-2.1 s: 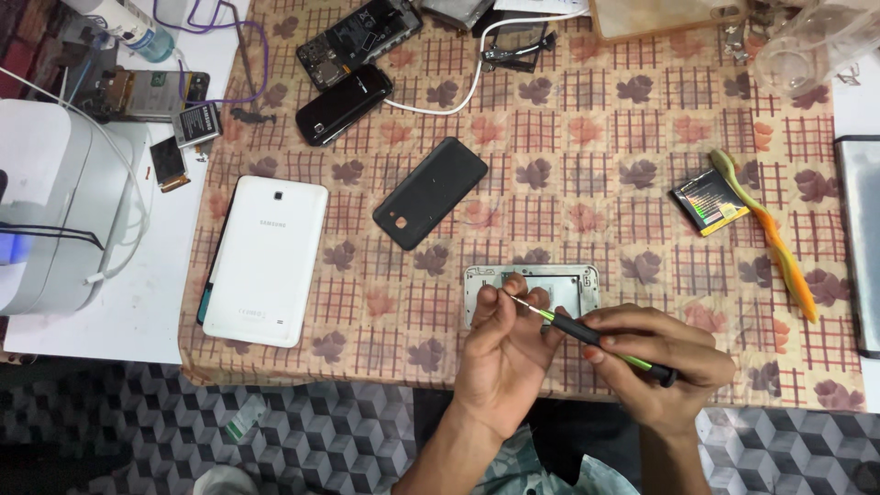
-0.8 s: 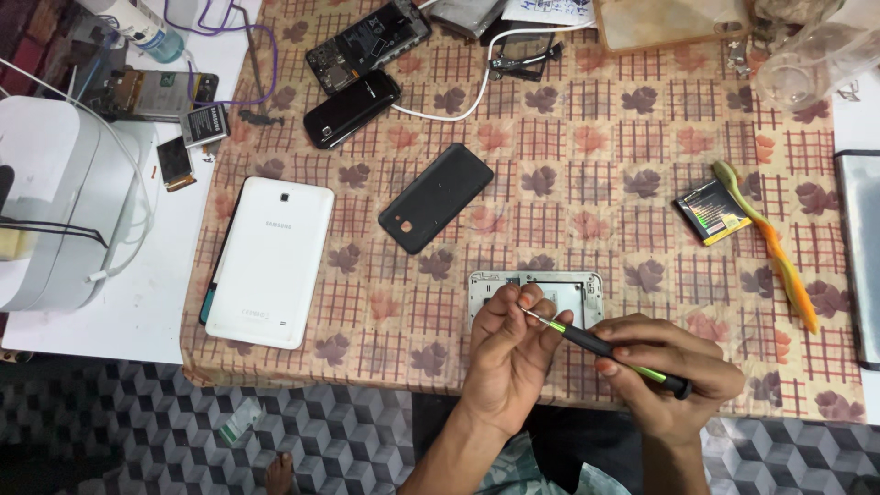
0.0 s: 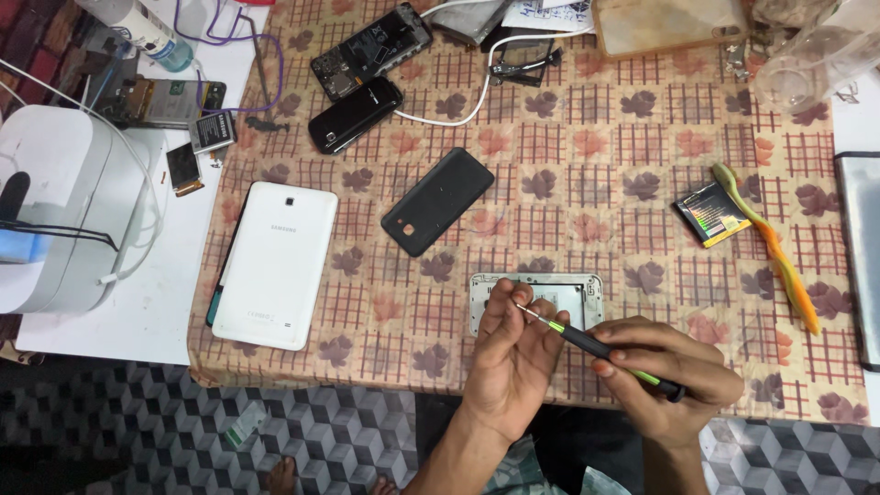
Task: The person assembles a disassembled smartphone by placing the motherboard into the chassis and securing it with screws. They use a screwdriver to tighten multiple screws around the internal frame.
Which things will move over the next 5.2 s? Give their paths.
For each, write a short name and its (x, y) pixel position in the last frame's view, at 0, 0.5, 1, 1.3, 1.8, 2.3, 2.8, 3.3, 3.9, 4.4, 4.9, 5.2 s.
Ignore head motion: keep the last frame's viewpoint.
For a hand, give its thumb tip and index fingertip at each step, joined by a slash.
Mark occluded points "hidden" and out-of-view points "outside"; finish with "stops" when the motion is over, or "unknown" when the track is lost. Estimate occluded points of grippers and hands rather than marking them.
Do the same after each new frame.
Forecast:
black and green precision screwdriver: (605, 352) (603, 353) (589, 356) (597, 348) (625, 357) (702, 331) (701, 334) (718, 328) (648, 322) (579, 301) (562, 301) (551, 302)
tiny metal screw: (517, 305) (516, 304) (516, 300) (523, 301) (540, 310) (594, 324) (590, 318) (613, 317) (549, 326) (504, 310) (497, 313) (490, 313)
left hand: (510, 305)/(514, 285) (509, 303)/(511, 287) (515, 298)/(505, 288) (521, 298)/(516, 284) (538, 308)/(546, 305) (588, 324)/(596, 318) (599, 324)/(606, 314) (583, 340)/(566, 301) (461, 334)/(467, 282) (475, 355)/(453, 275) stops
right hand: (599, 364)/(612, 353) (593, 362)/(610, 354) (580, 362)/(599, 346) (588, 350)/(613, 337) (604, 356)/(630, 343) (657, 327)/(788, 338) (672, 327)/(787, 346) (679, 319)/(802, 338) (621, 323)/(719, 325) (565, 314)/(640, 294) (550, 314)/(616, 289) (541, 316)/(597, 287)

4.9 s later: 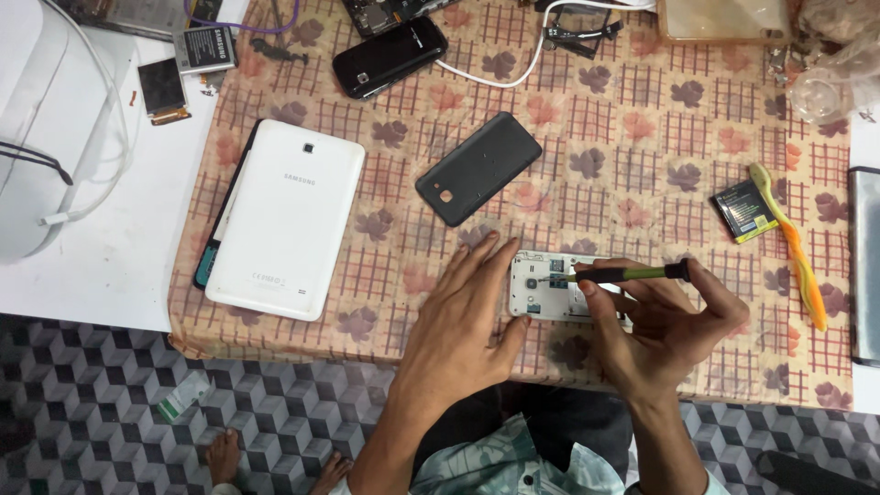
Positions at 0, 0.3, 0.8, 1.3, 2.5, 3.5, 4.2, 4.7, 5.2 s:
black and green precision screwdriver: (619, 274) (613, 275) (580, 269) (578, 266) (594, 285) (574, 294) (567, 275) (570, 252) (571, 253)
right hand: (598, 286)/(688, 268) (592, 287)/(680, 265) (570, 291)/(622, 250) (566, 293)/(576, 252) (584, 306)/(572, 284) (554, 327)/(571, 271) (565, 295)/(600, 238) (559, 282)/(598, 240) (562, 273)/(611, 241)

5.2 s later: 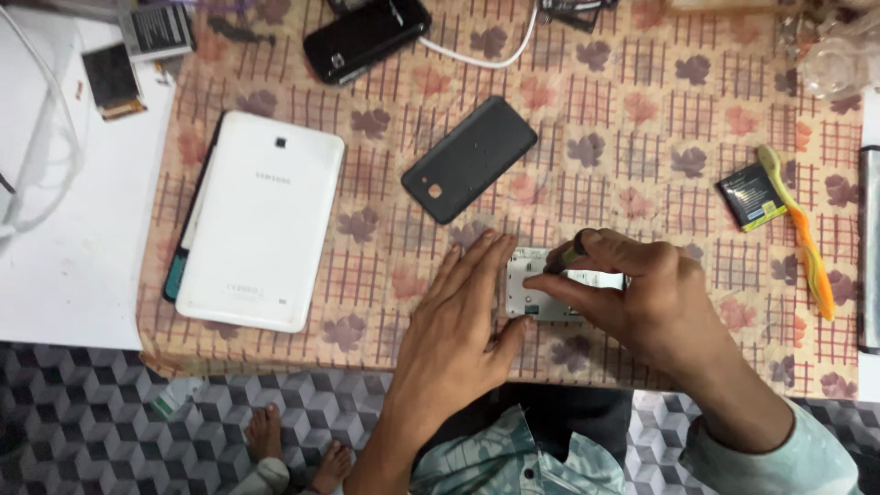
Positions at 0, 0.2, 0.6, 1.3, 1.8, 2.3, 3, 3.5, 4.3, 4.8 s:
black and green precision screwdriver: (565, 256) (567, 257) (572, 269) (579, 258) (764, 258) (759, 291) (743, 291) (745, 313) (748, 329) (715, 333)
tiny metal screw: hidden hidden hidden hidden hidden hidden hidden (639, 308) (633, 292) (623, 288)
left hand: (523, 323)/(505, 239) (521, 326)/(503, 239) (521, 326)/(503, 239) (523, 325)/(507, 241) (543, 335)/(531, 288) (481, 269)/(484, 247) (464, 198)/(468, 189) (631, 301)/(633, 308) (627, 290)/(631, 289) (616, 286)/(622, 287)
right hand: (556, 277)/(608, 244) (551, 276)/(611, 241) (549, 291)/(564, 254) (556, 279)/(631, 248) (701, 252)/(857, 255) (722, 290)/(831, 294) (710, 291)/(814, 285) (727, 310)/(814, 300) (712, 308)/(820, 328) (678, 318)/(692, 303)

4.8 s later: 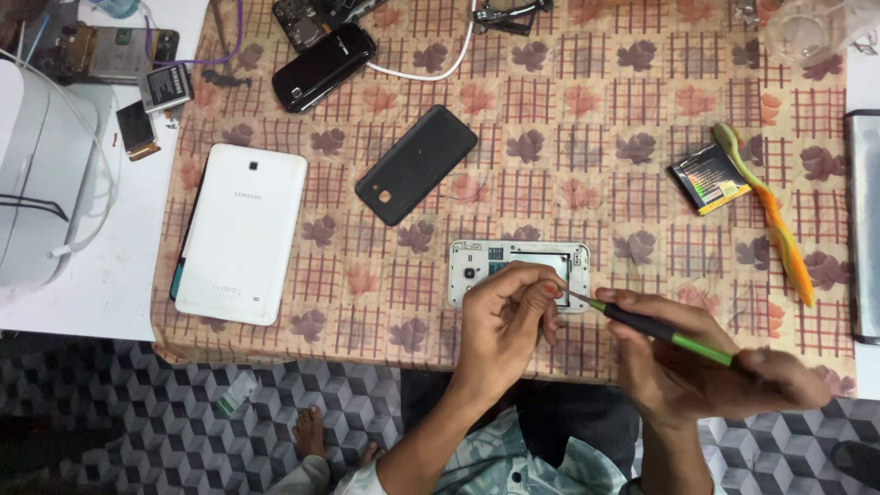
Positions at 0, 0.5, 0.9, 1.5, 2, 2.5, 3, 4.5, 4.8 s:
black and green precision screwdriver: (663, 331) (681, 310) (686, 303) (686, 314) (666, 317) (671, 303) (665, 300) (601, 274) (597, 288)
tiny metal screw: (561, 287) (566, 293) (587, 300) (595, 313) (581, 323) (582, 307) (578, 305) hidden hidden
left hand: (551, 286)/(564, 287) (556, 292)/(570, 272) (436, 281)/(430, 255) (435, 275)/(428, 255) (440, 277)/(434, 256) (439, 278)/(435, 257) (441, 279)/(435, 260) (496, 306)/(457, 239) (498, 307)/(457, 242)
right hand: (624, 317)/(641, 301) (640, 302)/(767, 295) (654, 298)/(758, 292) (654, 302)/(765, 293) (633, 322)/(729, 297) (638, 301)/(740, 287) (638, 294)/(733, 283) (576, 293)/(635, 241) (582, 315)/(632, 249)

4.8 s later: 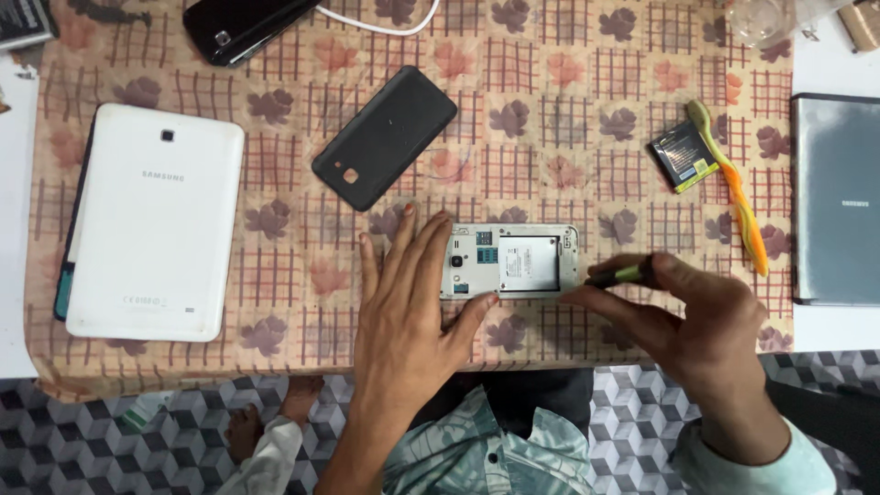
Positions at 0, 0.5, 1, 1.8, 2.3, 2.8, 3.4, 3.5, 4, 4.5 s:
black and green precision screwdriver: (616, 278) (623, 274) (627, 278) (601, 269) (612, 262) (610, 250) (684, 260) (687, 260) (702, 259) (711, 286)
left hand: (490, 296)/(441, 224) (490, 298)/(441, 223) (490, 295)/(441, 223) (492, 296)/(443, 222) (490, 296)/(438, 223) (482, 274)/(437, 207) (380, 124)/(405, 116) (382, 120)/(402, 112) (577, 315)/(578, 314) (536, 324)/(496, 300)
right hand: (591, 304)/(666, 238) (607, 297)/(652, 238) (606, 307)/(628, 241) (598, 296)/(595, 249) (599, 301)/(654, 231) (581, 274)/(664, 229) (657, 261)/(756, 250) (657, 259)/(761, 248) (683, 260)/(774, 244) (706, 276)/(793, 263)

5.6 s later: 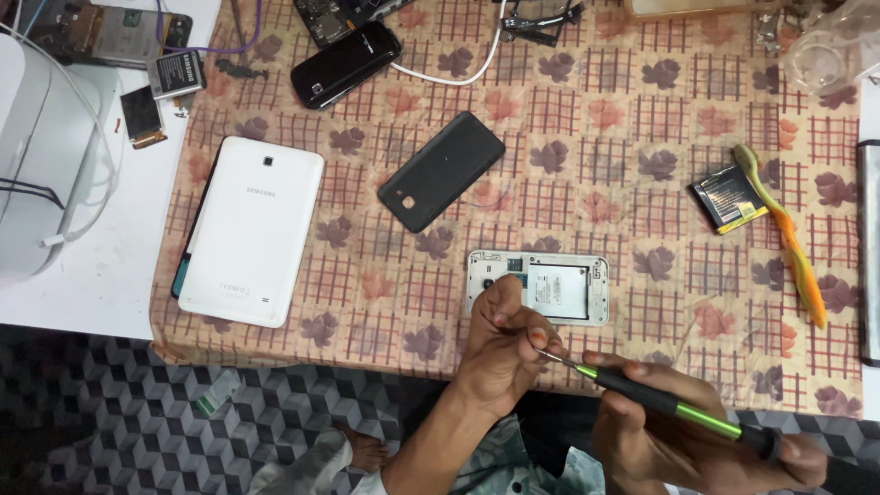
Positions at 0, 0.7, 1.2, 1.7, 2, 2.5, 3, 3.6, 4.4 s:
black and green precision screwdriver: (657, 400) (644, 420) (648, 409) (654, 384) (586, 333) (549, 327) (535, 326) (472, 313) (467, 322)
tiny metal screw: (538, 349) (538, 352) (542, 343) (543, 338) (499, 313) (473, 317) (466, 316) hidden hidden
left hand: (527, 341)/(506, 319) (527, 342)/(503, 322) (537, 337)/(507, 321) (512, 329)/(496, 305) (448, 292)/(445, 276) (457, 302)/(451, 281) (454, 305)/(448, 285) (451, 306)/(446, 285) (457, 311)/(449, 289)
right hand: (626, 389)/(647, 379) (611, 404)/(628, 377) (611, 389)/(640, 388) (617, 352)/(732, 399) (554, 327)/(654, 339) (529, 327)/(607, 324) (517, 330)/(585, 325) (471, 348)/(469, 299) (477, 352)/(447, 305)

